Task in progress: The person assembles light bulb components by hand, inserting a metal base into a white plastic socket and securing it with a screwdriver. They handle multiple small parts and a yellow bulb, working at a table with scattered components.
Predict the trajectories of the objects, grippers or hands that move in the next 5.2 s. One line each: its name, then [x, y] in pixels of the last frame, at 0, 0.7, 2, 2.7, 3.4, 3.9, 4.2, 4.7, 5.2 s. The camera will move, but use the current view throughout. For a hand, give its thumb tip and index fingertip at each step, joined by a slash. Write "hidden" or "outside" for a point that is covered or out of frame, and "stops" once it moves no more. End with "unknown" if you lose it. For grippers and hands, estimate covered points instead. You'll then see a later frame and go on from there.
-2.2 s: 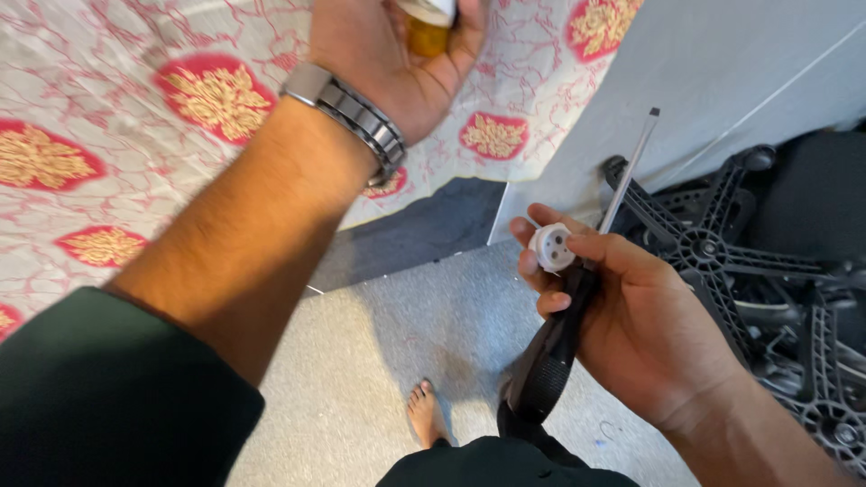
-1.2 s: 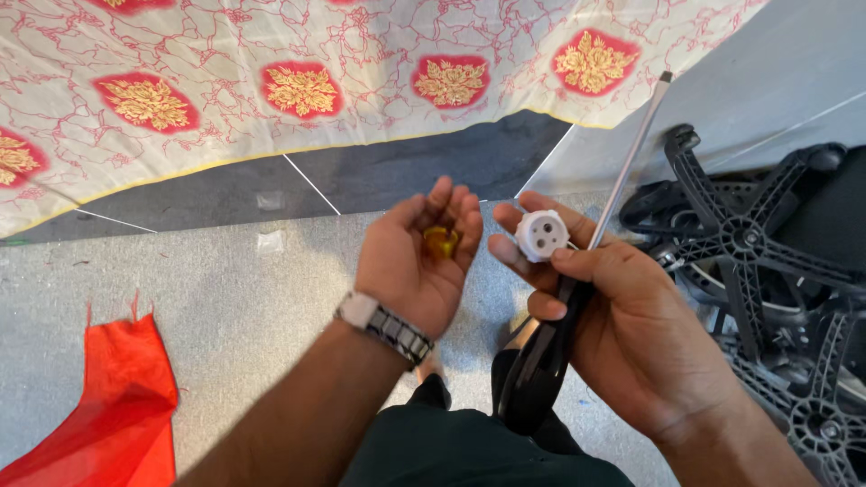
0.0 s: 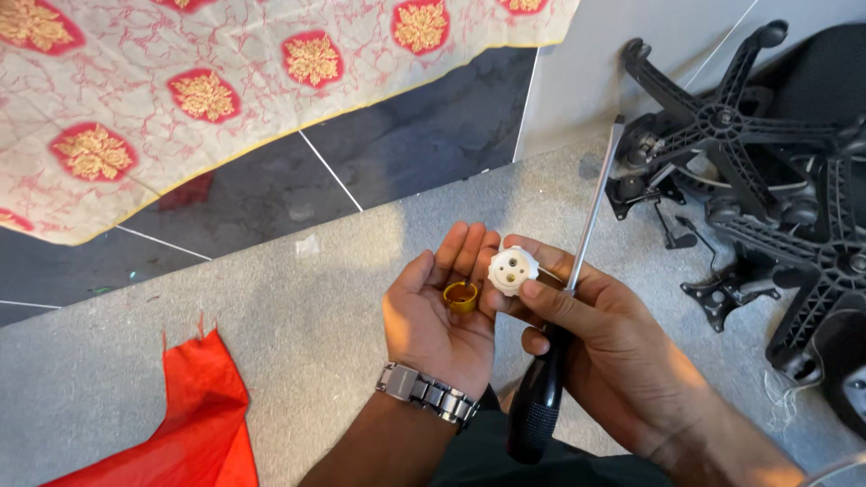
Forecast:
black-handled flathead screwdriver: [563, 318] outside hidden hidden hidden hidden hidden hidden hidden
white round plastic socket: [513, 271] outside hidden outside hidden hidden hidden hidden hidden
gold metal ring base: [460, 296] outside hidden hidden hidden hidden hidden hidden hidden
left hand: [423, 253]/[463, 228] outside/[434, 469] outside outside outside unknown
right hand: [529, 284]/[504, 255] outside unknown

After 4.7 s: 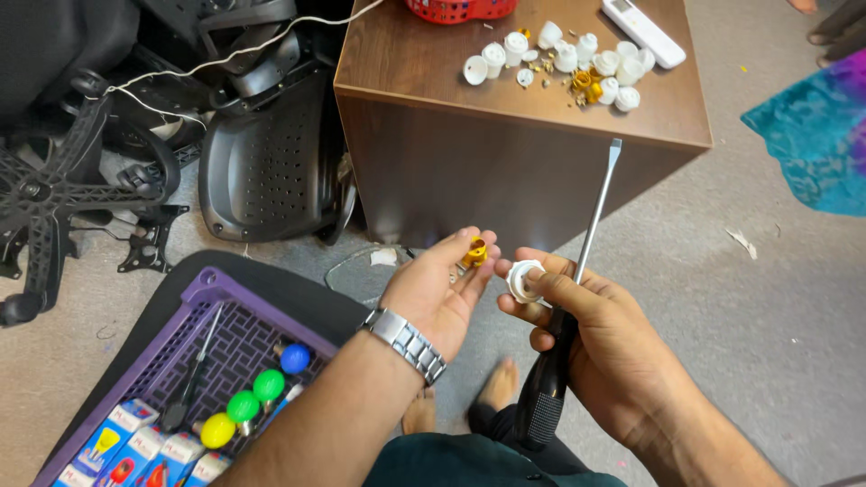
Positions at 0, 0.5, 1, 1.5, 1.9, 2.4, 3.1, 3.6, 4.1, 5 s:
black-handled flathead screwdriver: [568, 308] outside outside outside outside outside outside outside outside outside
white round plastic socket: [526, 280] [573, 118] [574, 73] [570, 64] [570, 74] [571, 77] [574, 83] [576, 81] [575, 64] [569, 48]
gold metal ring base: [475, 252] [550, 19] outside outside stops
small metal screws and pins: [456, 275] [466, 203] [474, 150] [480, 108] [479, 96] hidden hidden hidden hidden hidden
left hand: [461, 230]/[473, 234] [503, 103]/[504, 111] [495, 87]/[494, 99] [472, 84]/[481, 95] [491, 93]/[492, 88] [502, 88]/[503, 84] [518, 57]/[520, 45] [515, 49]/[518, 36] [588, 65]/[582, 39] [576, 62]/[572, 34]
right hand: [536, 267]/[515, 264] [582, 101]/[559, 109] [581, 50]/[560, 70] [577, 43]/[554, 65] [578, 58]/[553, 73] [580, 62]/[558, 78] [584, 70]/[562, 82] [588, 69]/[567, 82] [586, 65]/[574, 81] [664, 86]/[678, 90]

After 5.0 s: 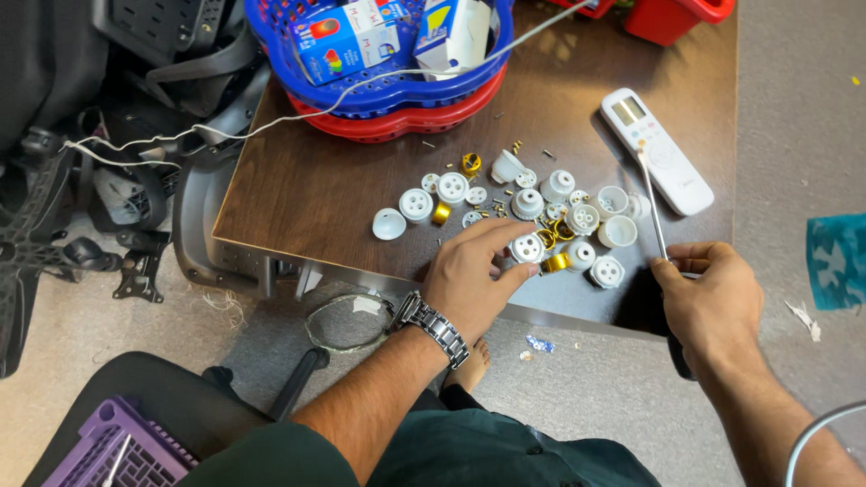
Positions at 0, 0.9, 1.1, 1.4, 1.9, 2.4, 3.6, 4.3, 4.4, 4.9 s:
black-handled flathead screwdriver: [666, 264] [674, 219] stops
white round plastic socket: [528, 248] [518, 238] [522, 239] [525, 240] [528, 250] [536, 249] [528, 231] [525, 231] [525, 229] [516, 233]
left hand: [533, 271]/[534, 226] [526, 258]/[522, 213] [528, 260]/[525, 215] [532, 260]/[527, 216] [535, 271]/[531, 229] [540, 268]/[536, 226] [535, 250]/[530, 209] [535, 249]/[531, 203] [535, 250]/[532, 203] [525, 253]/[515, 211]
right hand: [657, 265]/[677, 263] [627, 238]/[636, 234] [590, 250]/[598, 243] [593, 246]/[601, 235] [591, 229]/[596, 213] [577, 236]/[588, 220] [583, 223]/[590, 215] [534, 245]/[543, 231] [536, 245]/[544, 232] [577, 233]/[578, 225]

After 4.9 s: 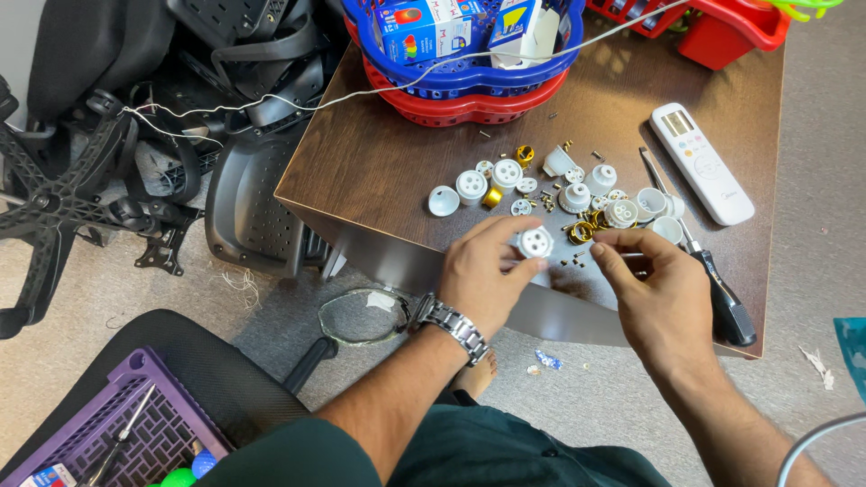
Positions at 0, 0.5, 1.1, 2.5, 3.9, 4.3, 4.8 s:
white round plastic socket: [534, 242] [515, 242] [519, 241] [511, 243] [511, 244] [519, 244] [527, 245]
left hand: [542, 263]/[536, 221] [525, 260]/[516, 223] [529, 260]/[516, 222] [522, 261]/[510, 223] [520, 265]/[512, 225] [526, 265]/[521, 224] [533, 264]/[528, 225]
right hand: [594, 249]/[596, 242] [578, 261]/[582, 256] [583, 246]/[592, 243] [591, 215]/[580, 222] [594, 259]/[574, 261] [622, 258]/[622, 254] [617, 253]/[623, 241]

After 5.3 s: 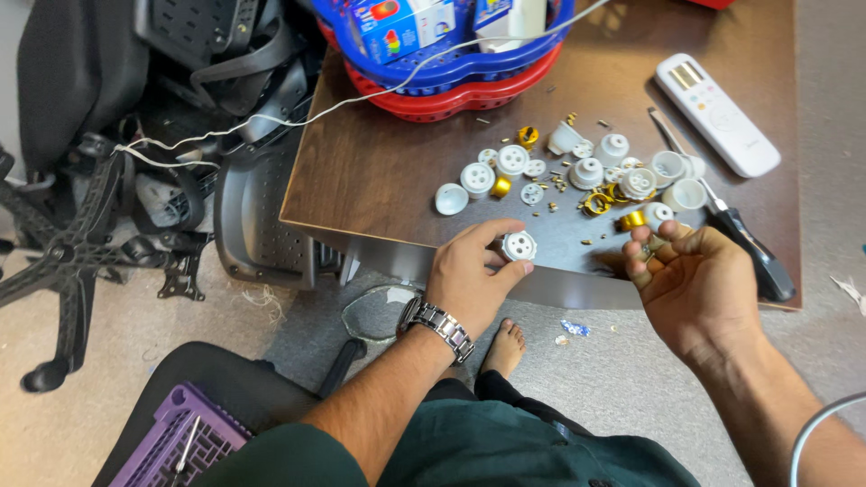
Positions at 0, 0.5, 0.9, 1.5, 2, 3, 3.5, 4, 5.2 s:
black-handled flathead screwdriver: [719, 208] [719, 208] [762, 264] [826, 431] [793, 408] [774, 259] [796, 270] [710, 467] outside
white round plastic socket: [518, 246] [531, 250] [532, 251] [535, 306] [536, 340] [564, 345] [571, 347] [536, 431] outside
gold metal ring base: [632, 221] [632, 221] [632, 221] [632, 221] [632, 221] [677, 215] [679, 217] [590, 350] outside
left hand: [528, 269]/[519, 226] [538, 272]/[532, 228] [543, 273]/[531, 228] [552, 328]/[534, 275] [561, 364]/[532, 307] [595, 360]/[548, 314] [601, 362]/[553, 315] [573, 452]/[510, 395] outside
right hand: [681, 238]/[664, 229] [707, 279]/[749, 259] [719, 288]/[750, 280] [726, 276]/[694, 300] [666, 283]/[657, 282] [689, 217]/[694, 202] [682, 221]/[702, 211] [601, 341]/[604, 351] outside

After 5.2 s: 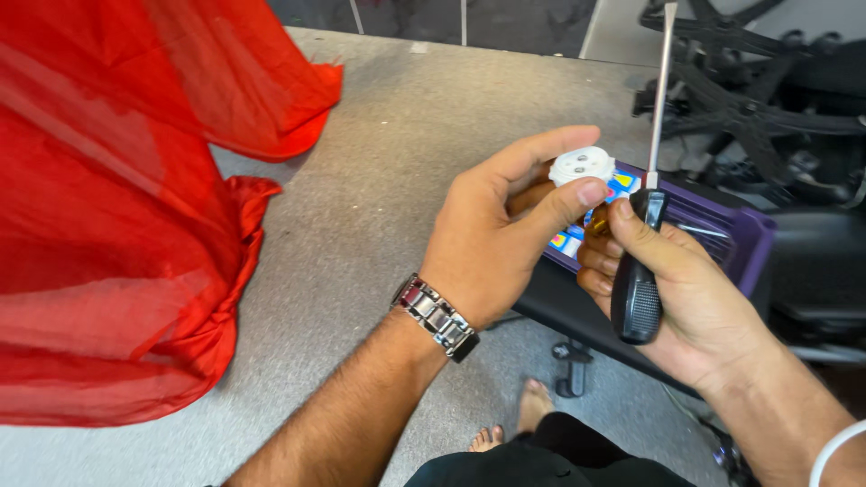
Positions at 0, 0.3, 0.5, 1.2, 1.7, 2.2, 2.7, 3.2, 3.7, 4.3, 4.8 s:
black-handled flathead screwdriver: [651, 192] [528, 103] [477, 64] outside outside outside outside outside outside stops
white round plastic socket: [582, 169] [471, 94] [430, 42] outside outside outside outside stops
gold metal ring base: [599, 221] hidden hidden hidden hidden outside outside outside outside hidden hidden
left hand: [594, 195]/[595, 135] [482, 111]/[478, 70] [441, 56]/[433, 19] outside outside outside outside outside outside outside outside
right hand: [621, 205]/[609, 230] [508, 117]/[501, 139] [463, 63]/[458, 81] outside outside outside outside outside outside outside outside

